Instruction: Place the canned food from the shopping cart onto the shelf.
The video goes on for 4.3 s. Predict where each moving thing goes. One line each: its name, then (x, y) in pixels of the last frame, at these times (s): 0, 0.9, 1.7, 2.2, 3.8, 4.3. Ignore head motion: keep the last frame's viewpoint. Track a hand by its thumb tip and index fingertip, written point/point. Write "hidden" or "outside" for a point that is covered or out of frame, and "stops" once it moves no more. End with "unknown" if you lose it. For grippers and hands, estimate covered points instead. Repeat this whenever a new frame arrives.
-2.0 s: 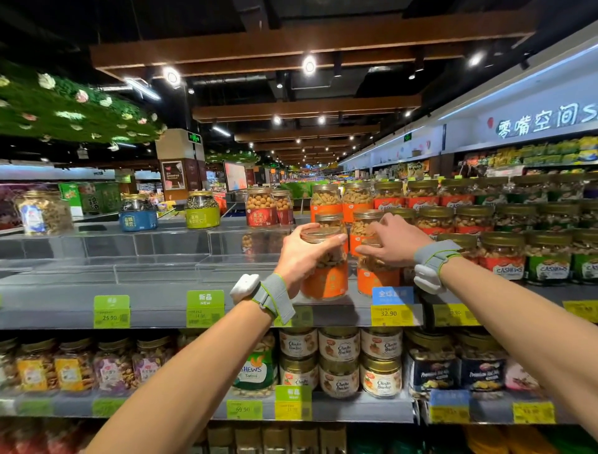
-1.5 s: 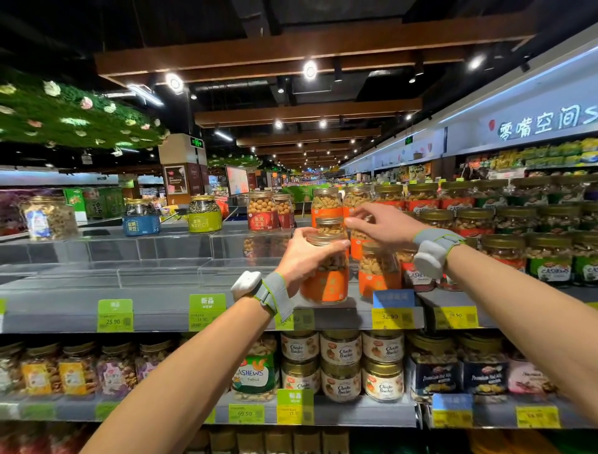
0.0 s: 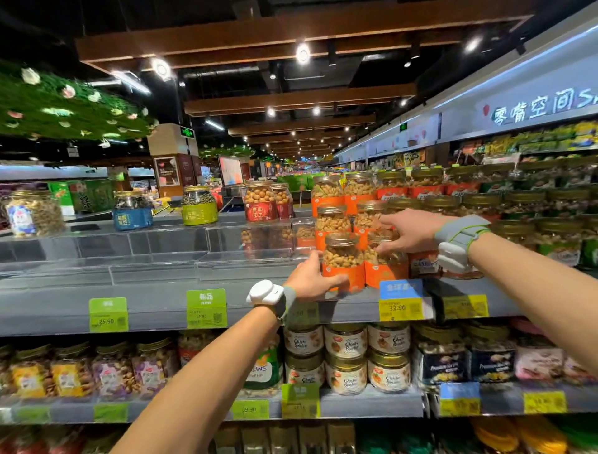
orange-label nut jar: (386, 259) (385, 260) (373, 266) stops
left hand: (347, 276)/(324, 255) (349, 277)/(320, 255) (564, 402)/(538, 398) outside outside outside
right hand: (374, 248)/(375, 218) (375, 249)/(377, 226) (581, 433)/(572, 427) outside outside outside

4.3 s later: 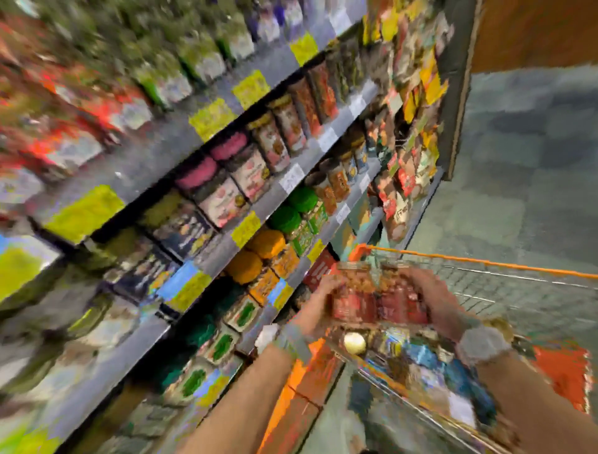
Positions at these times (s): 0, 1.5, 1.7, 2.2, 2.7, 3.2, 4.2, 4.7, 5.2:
red-label peanut jar: (353, 294) hidden hidden hidden hidden hidden outside outside outside
red-label peanut jar: (402, 295) hidden hidden hidden outside outside stops

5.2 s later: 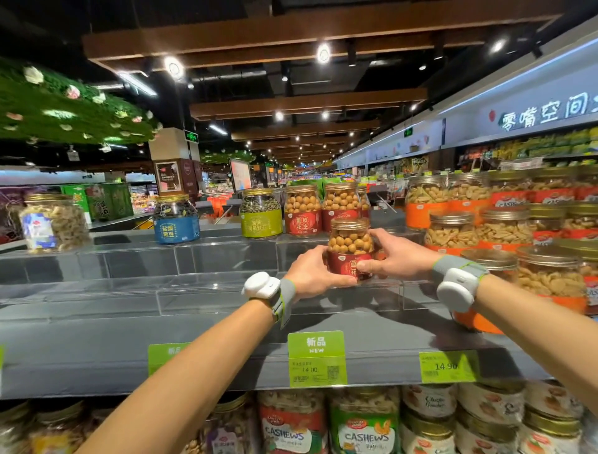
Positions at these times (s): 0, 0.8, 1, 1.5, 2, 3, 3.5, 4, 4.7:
left hand: (362, 282)/(336, 253) (344, 260)/(336, 246) (471, 290)/(463, 299) outside unknown
right hand: (354, 265)/(364, 230) (375, 264)/(385, 229) (479, 298)/(474, 297) unknown

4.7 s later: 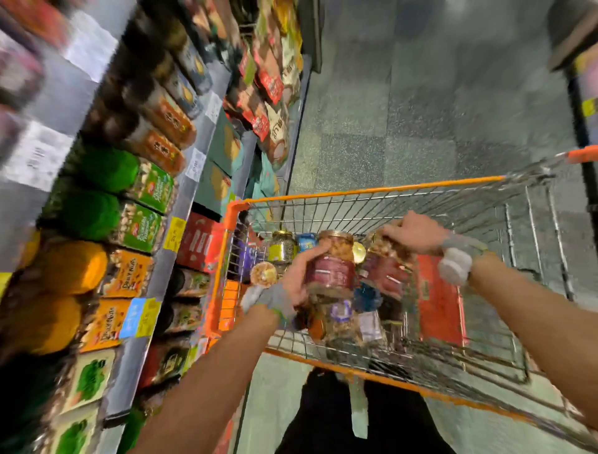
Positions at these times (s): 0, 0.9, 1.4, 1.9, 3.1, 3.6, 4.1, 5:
red-label peanut jar: (331, 266) outside hidden hidden hidden hidden hidden hidden
left hand: (336, 251)/(340, 257) outside unknown

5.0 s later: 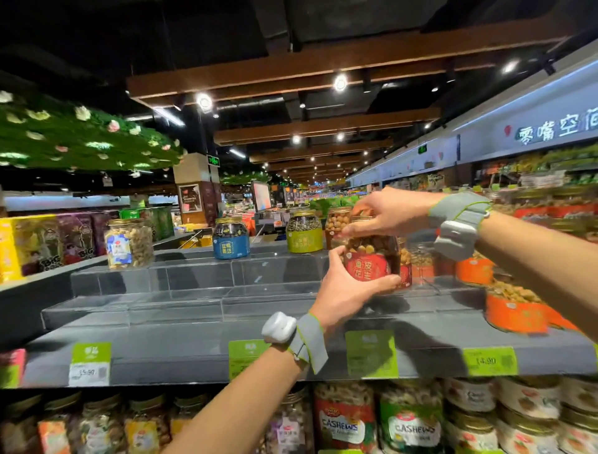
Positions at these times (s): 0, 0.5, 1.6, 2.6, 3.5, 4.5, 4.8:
red-label peanut jar: (371, 257) (405, 302) (398, 300) (389, 292) stops
left hand: (399, 282)/(351, 249) (392, 312)/(378, 303) (396, 305)/(378, 299) outside unknown
right hand: (340, 231)/(350, 220) (380, 293)/(380, 268) (415, 318)/(418, 278) outside unknown

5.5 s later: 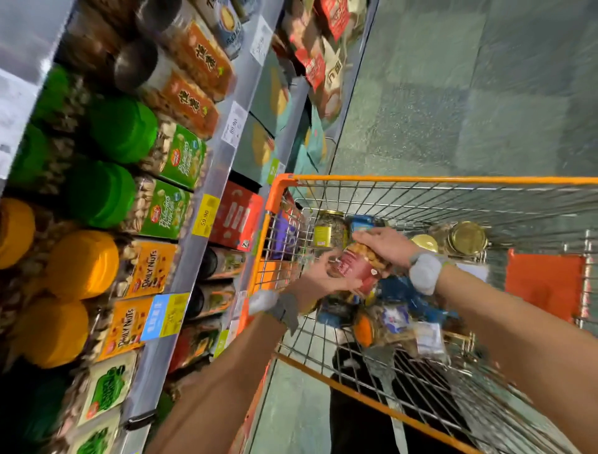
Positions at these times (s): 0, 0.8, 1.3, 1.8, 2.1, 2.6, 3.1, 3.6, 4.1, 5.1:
red-label peanut jar: (359, 267) (422, 265) (420, 273) (397, 225) outside hidden hidden hidden hidden hidden
blue and yellow label pecan jar: (348, 287) (348, 287) (368, 295) (326, 325) outside hidden hidden hidden hidden hidden
left hand: (360, 285)/(342, 259) (362, 299)/(334, 266) (383, 287)/(351, 264) (360, 312)/(326, 262) outside unknown
right hand: (350, 233)/(356, 248) (412, 235)/(422, 239) (401, 245)/(411, 243) (337, 208)/(356, 171) unknown

